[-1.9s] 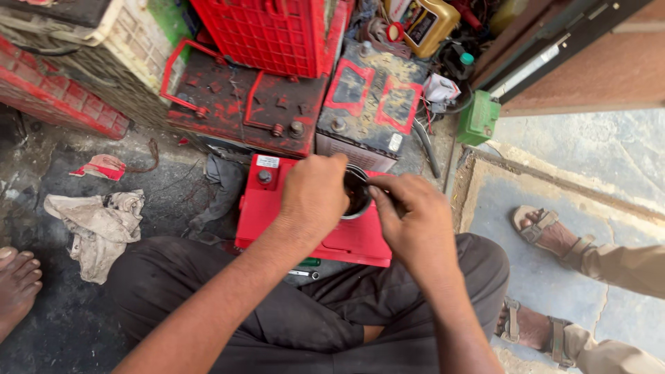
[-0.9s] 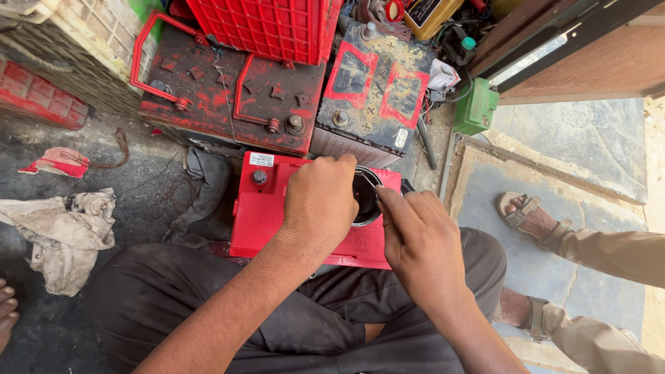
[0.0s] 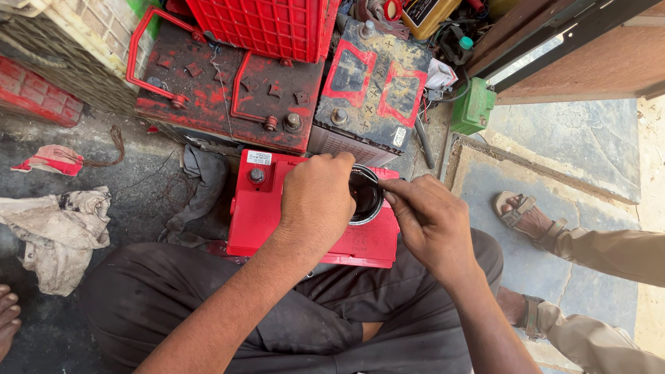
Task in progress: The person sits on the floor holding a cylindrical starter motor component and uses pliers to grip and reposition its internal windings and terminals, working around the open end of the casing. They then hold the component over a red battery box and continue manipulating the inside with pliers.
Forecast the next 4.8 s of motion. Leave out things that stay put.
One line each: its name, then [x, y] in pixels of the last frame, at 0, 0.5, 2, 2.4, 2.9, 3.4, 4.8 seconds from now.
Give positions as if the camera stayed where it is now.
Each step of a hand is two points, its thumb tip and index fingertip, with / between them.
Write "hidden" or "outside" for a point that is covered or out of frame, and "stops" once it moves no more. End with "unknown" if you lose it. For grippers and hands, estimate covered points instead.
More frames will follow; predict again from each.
thin metal pick: [371, 181] [374, 182] [375, 178] [371, 174] [373, 180] [374, 181] [457, 163]
left hand: [343, 190]/[341, 174] [340, 189]/[341, 174] [356, 180]/[374, 160] [355, 181]/[374, 160] [356, 180]/[372, 158] [360, 179]/[369, 163] [358, 239]/[365, 149]
right hand: [387, 199]/[385, 183] [387, 194]/[389, 182] [394, 197]/[390, 181] [390, 188]/[386, 172] [401, 207]/[384, 182] [390, 203]/[387, 183] [459, 185]/[461, 168]

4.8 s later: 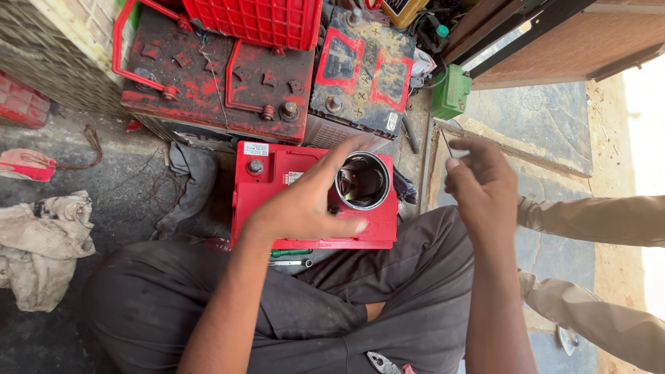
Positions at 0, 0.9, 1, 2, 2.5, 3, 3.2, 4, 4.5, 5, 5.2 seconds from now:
black cylindrical starter motor casing: [361, 182] [362, 193] [363, 194] [374, 204] [376, 200] [375, 199] stops
red-handled pliers: [397, 367] [397, 367] [397, 367] [474, 222] [434, 202] [442, 203] [444, 210] [443, 213] [437, 230] stops
left hand: [364, 221]/[367, 133] [368, 231]/[359, 157] [369, 231]/[359, 165] [379, 239]/[359, 168] [385, 232]/[361, 165] [382, 233]/[361, 165] [384, 229]/[360, 163] stops
right hand: [449, 165]/[450, 148] [418, 288]/[422, 270] [417, 319]/[418, 299] [531, 238]/[494, 225] [525, 192]/[468, 200] [529, 192]/[472, 193] [524, 209]/[477, 214] [529, 224]/[465, 213] [505, 253]/[487, 253] [473, 255]/[498, 235] [485, 259]/[495, 230]

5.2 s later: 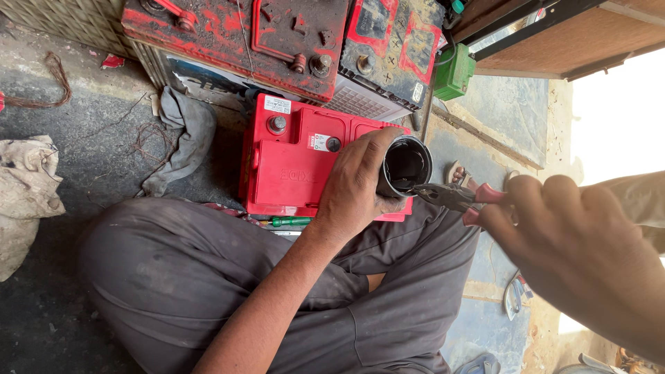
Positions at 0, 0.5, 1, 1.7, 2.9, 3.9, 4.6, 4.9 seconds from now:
red-handled pliers: [476, 205] [490, 168] [474, 177] [459, 184] [469, 169] [471, 168] [497, 158] [494, 201]
right hand: [505, 232]/[514, 206] [545, 188]/[484, 155] [502, 182]/[480, 154] [501, 206]/[518, 182] [500, 152]/[466, 141] [519, 188]/[494, 168] [511, 203]/[508, 147] [555, 223]/[493, 202]

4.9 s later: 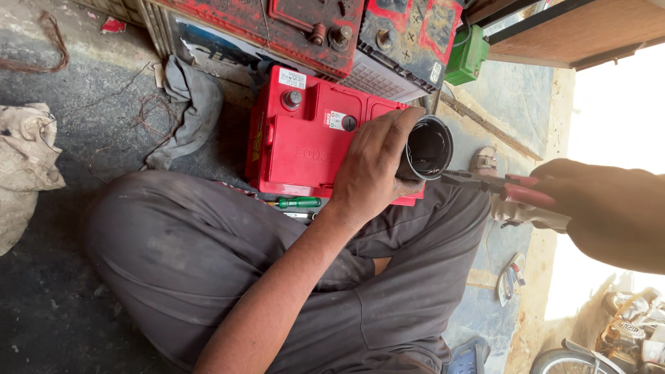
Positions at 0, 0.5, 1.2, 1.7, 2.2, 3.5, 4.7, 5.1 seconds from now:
black cylindrical starter motor casing: [424, 148] [426, 148] [429, 148] [427, 148] [425, 152] [425, 152] [422, 165] [422, 178]
red-handled pliers: [507, 187] [500, 176] [489, 183] [500, 182] [507, 160] [491, 179] [470, 205] [462, 223]
left hand: [420, 179]/[418, 109] [423, 183]/[418, 110] [426, 185]/[421, 109] [425, 184]/[421, 109] [423, 186]/[426, 112] [421, 187]/[424, 113] [421, 194]/[421, 124] [424, 192]/[423, 142]
right hand: [569, 210]/[506, 188] [524, 241]/[503, 176] [500, 246]/[497, 195] [526, 244]/[501, 202] [614, 134]/[529, 129] [534, 238]/[503, 192] [485, 229]/[476, 200] [476, 243]/[475, 209]

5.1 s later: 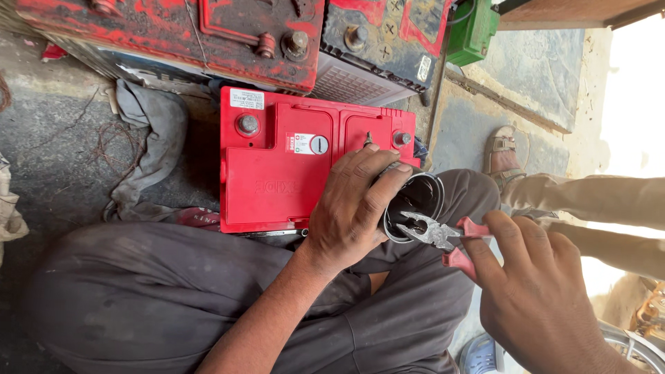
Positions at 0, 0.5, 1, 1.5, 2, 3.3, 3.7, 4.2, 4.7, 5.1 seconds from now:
black cylindrical starter motor casing: [408, 203] [408, 202] [407, 204] [402, 205] [402, 201] [398, 197] [402, 233] [426, 292] [445, 316] [445, 316]
red-handled pliers: [462, 244] [461, 243] [463, 246] [453, 243] [458, 242] [547, 236] [532, 305] [518, 351] outside outside
left hand: [414, 214]/[403, 168] [416, 206]/[410, 178] [416, 200]/[409, 188] [418, 203]/[396, 184] [413, 195]/[390, 177] [419, 207]/[383, 161] [426, 237]/[384, 225] [427, 321]/[449, 240] [438, 356]/[477, 267] [438, 358]/[477, 264]
right hand: [479, 268]/[476, 229] [491, 265]/[480, 238] [490, 267]/[482, 244] [475, 250]/[499, 228] [475, 231]/[498, 230] [504, 269]/[506, 216] [482, 307]/[477, 275] [503, 356]/[485, 327] [532, 350]/[535, 322] [529, 351]/[536, 327]

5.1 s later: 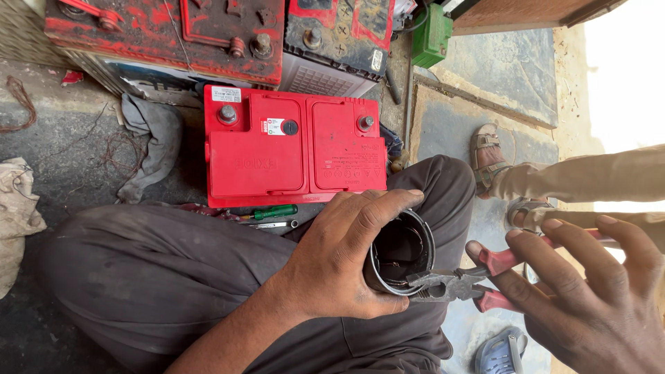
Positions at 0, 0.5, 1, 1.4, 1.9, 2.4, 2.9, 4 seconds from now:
black cylindrical starter motor casing: [398, 252] [394, 242] [387, 237] [376, 235] [346, 224] [352, 202] [346, 193] [335, 181]
red-handled pliers: [486, 283] [489, 279] [501, 285] [537, 278] [455, 263] [398, 324] stops
left hand: [403, 300]/[411, 195] [402, 292]/[400, 181] [393, 284]/[393, 176] [386, 247]/[383, 200] [379, 238]/[334, 225] [378, 221]/[375, 221] [375, 213]/[401, 223] [365, 198]/[389, 210]
right hand: [498, 300]/[498, 274] [502, 272]/[503, 269] [474, 283]/[484, 259] [502, 272]/[502, 244] [460, 295]/[448, 258] [415, 277]/[418, 234] [359, 198]/[356, 184] [348, 184]/[352, 187]

